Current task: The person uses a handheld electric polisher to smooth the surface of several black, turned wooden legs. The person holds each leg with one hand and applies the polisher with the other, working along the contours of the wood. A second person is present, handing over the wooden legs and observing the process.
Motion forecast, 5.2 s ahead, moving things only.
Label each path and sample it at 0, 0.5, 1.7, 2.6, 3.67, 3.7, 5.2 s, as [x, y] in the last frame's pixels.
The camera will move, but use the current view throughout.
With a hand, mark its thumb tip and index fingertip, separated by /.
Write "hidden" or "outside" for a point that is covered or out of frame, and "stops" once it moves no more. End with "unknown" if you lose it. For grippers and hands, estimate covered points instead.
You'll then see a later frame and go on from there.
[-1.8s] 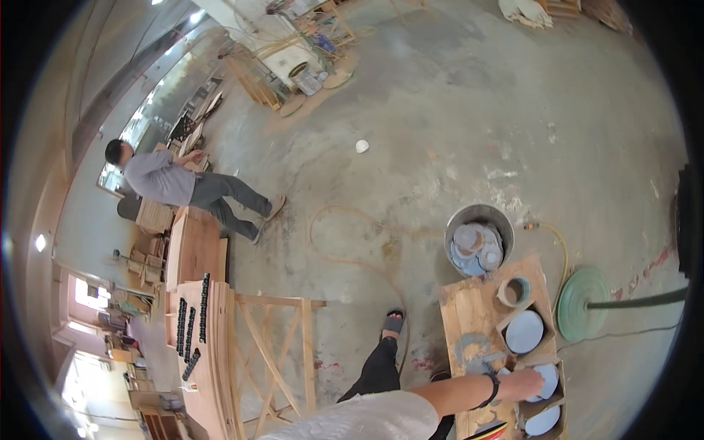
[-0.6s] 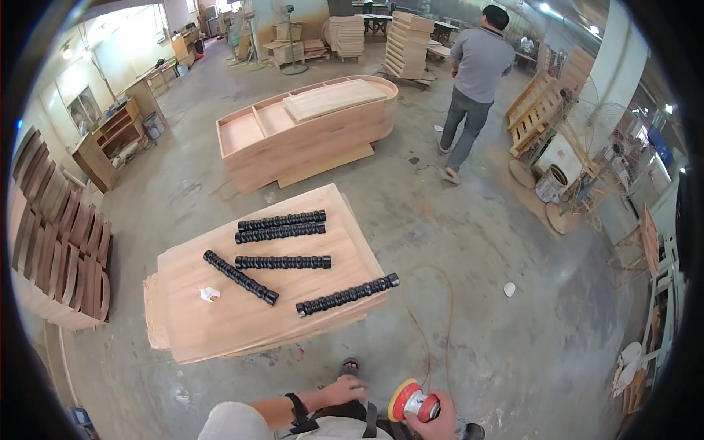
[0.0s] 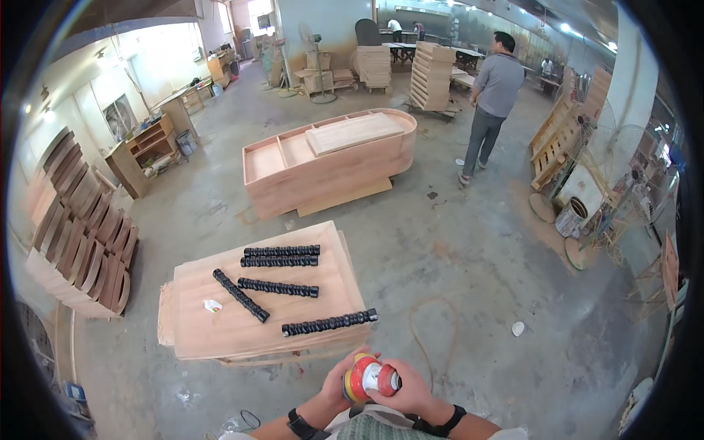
red and yellow handheld sander: [371, 379] [381, 374] [390, 314] [381, 310] [390, 340] [392, 340] [384, 302]
left hand: [352, 357]/[369, 349] [363, 357]/[374, 348] [347, 330]/[345, 312] stops
right hand: [370, 393]/[384, 363] [382, 387]/[389, 357] [400, 323]/[392, 300] [390, 313]/[382, 295] [398, 352]/[387, 336] [399, 353]/[388, 337] [389, 306]/[386, 282]

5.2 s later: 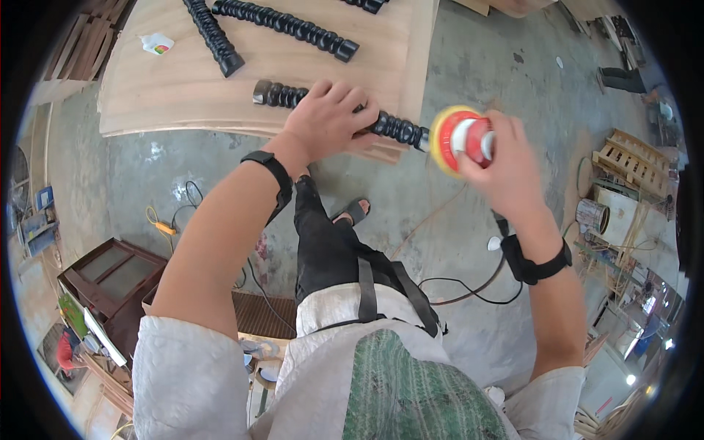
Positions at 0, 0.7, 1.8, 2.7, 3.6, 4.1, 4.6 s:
red and yellow handheld sander: [462, 141] [445, 142] [449, 112] [471, 110] [404, 126] [400, 168] [410, 86]
left hand: [370, 132]/[373, 103] [374, 134]/[373, 102] [371, 135]/[373, 104] [376, 134]/[373, 100] [329, 117]/[329, 86] [334, 115]/[331, 85] [335, 114]/[333, 84]
right hand: [466, 154]/[489, 115] [448, 170]/[451, 135] [451, 126]/[468, 86] [475, 123]/[496, 88] [415, 137]/[434, 100] [402, 205]/[398, 170] [418, 104]/[433, 58]

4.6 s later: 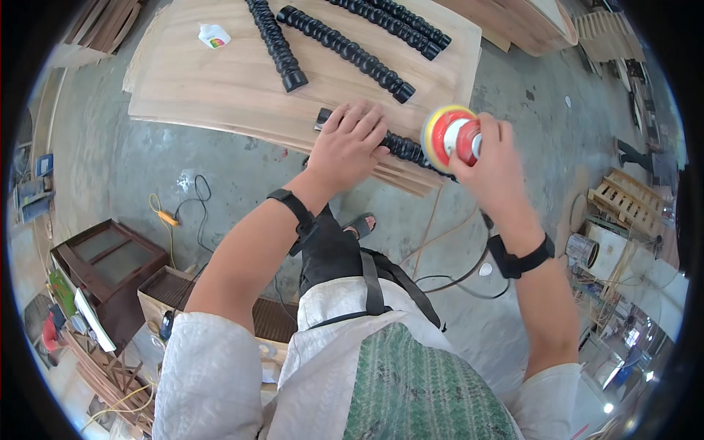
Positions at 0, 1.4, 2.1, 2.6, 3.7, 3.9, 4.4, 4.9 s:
red and yellow handheld sander: [455, 139] [545, 100] [507, 201] [451, 153] [388, 323] [355, 343] [334, 342] [416, 216]
black turned wooden leg: [394, 143] [397, 150] [353, 123] [349, 110] [265, 44] [264, 52] [308, 109] [304, 87]
left hand: [383, 148]/[386, 121] [381, 160]/[385, 131] [329, 143]/[331, 128] [334, 139]/[325, 109] [278, 53]/[275, 53] [274, 65]/[275, 66] [313, 116]/[315, 133] [310, 113]/[310, 114]
right hand: [458, 155]/[478, 119] [525, 128]/[571, 123] [503, 217]/[530, 202] [458, 193]/[488, 165] [386, 325]/[403, 326] [344, 339]/[355, 343] [331, 341]/[343, 346] [409, 240]/[449, 229]

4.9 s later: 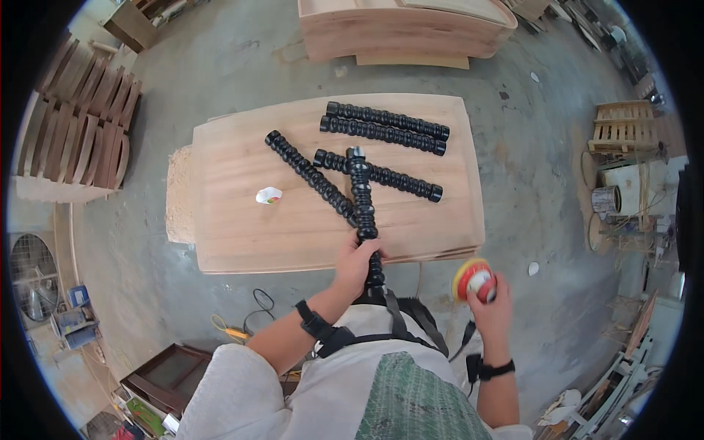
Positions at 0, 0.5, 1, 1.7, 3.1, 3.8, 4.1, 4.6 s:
red and yellow handheld sander: [476, 283] [463, 196] [465, 191] [431, 196] stops
black turned wooden leg: [365, 220] [352, 175] [340, 163] stops
black turned wooden leg: [313, 178] [313, 178] [313, 178] [313, 178] [324, 156] [341, 151] [334, 151] [345, 142]
small white glue bottle: [268, 196] [268, 196] [268, 196] [214, 179] [205, 175] stops
left hand: [379, 239]/[377, 238] [375, 196]/[369, 200] [284, 213]/[252, 210] [228, 176]/[213, 175] [330, 167]/[319, 153] [285, 134]/[293, 120] [249, 131]/[278, 125] [229, 139]/[256, 122]
right hand: [472, 293]/[496, 273] [461, 223]/[475, 195] [459, 229]/[477, 199] [374, 203]/[380, 176] [403, 230]/[408, 210] [458, 231]/[466, 202] [454, 241]/[469, 212] [449, 212]/[464, 168]

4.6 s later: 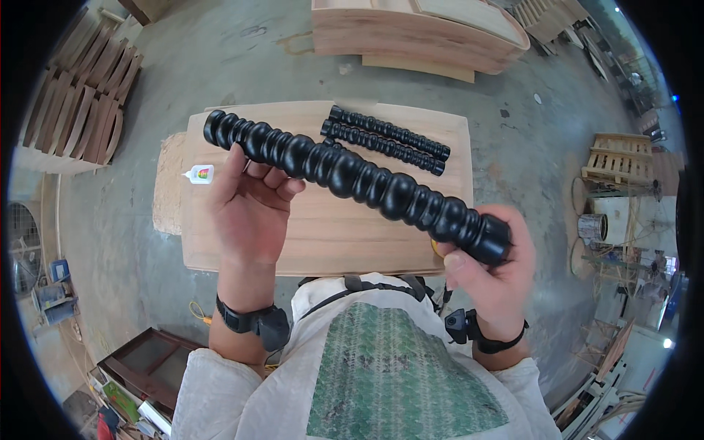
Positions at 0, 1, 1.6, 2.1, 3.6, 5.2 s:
red and yellow handheld sander: [439, 246] [439, 246] [439, 246] [439, 246] [415, 266] [365, 283]
black turned wooden leg: [354, 178] [306, 166] [320, 154] [315, 158] [256, 164] [263, 162]
left hand: [228, 151]/[259, 137] [371, 207]/[335, 164] [382, 240]/[337, 144] [378, 246]/[352, 153] [246, 128]/[278, 131] [261, 141]/[298, 146]
right hand: [447, 258]/[468, 215] [421, 237]/[417, 238] [443, 230]/[417, 241] [430, 253]/[420, 254] [422, 299]/[433, 229] [385, 321]/[378, 252]

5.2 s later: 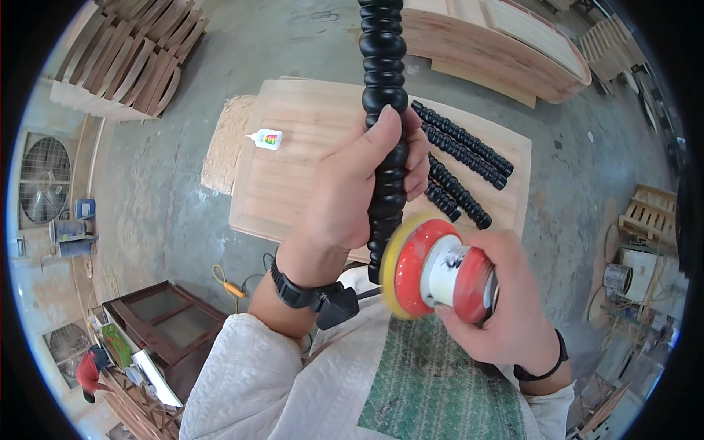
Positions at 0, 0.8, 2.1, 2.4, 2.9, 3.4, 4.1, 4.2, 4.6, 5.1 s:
red and yellow handheld sander: [440, 271] [491, 251] stops
black turned wooden leg: [387, 126] [362, 144] [522, 143] [509, 132] [489, 155] [474, 165] [434, 188] [427, 189] [409, 190] [408, 194]
left hand: [386, 107]/[417, 122] [330, 109]/[386, 115] [534, 169]/[533, 190] [521, 193]/[524, 189] [511, 217]/[513, 199] [513, 222]/[515, 195] [472, 222]/[464, 188] [467, 220]/[456, 188] [448, 212]/[437, 186] [433, 201]/[424, 185]
right hand: [448, 312]/[468, 240] [493, 267]/[514, 235] [450, 256]/[436, 248] [444, 263]/[446, 245] [442, 274]/[436, 256] [449, 270]/[436, 262] [436, 266]/[428, 256] [434, 266]/[426, 257] [428, 261]/[422, 257] [426, 253]/[421, 254]

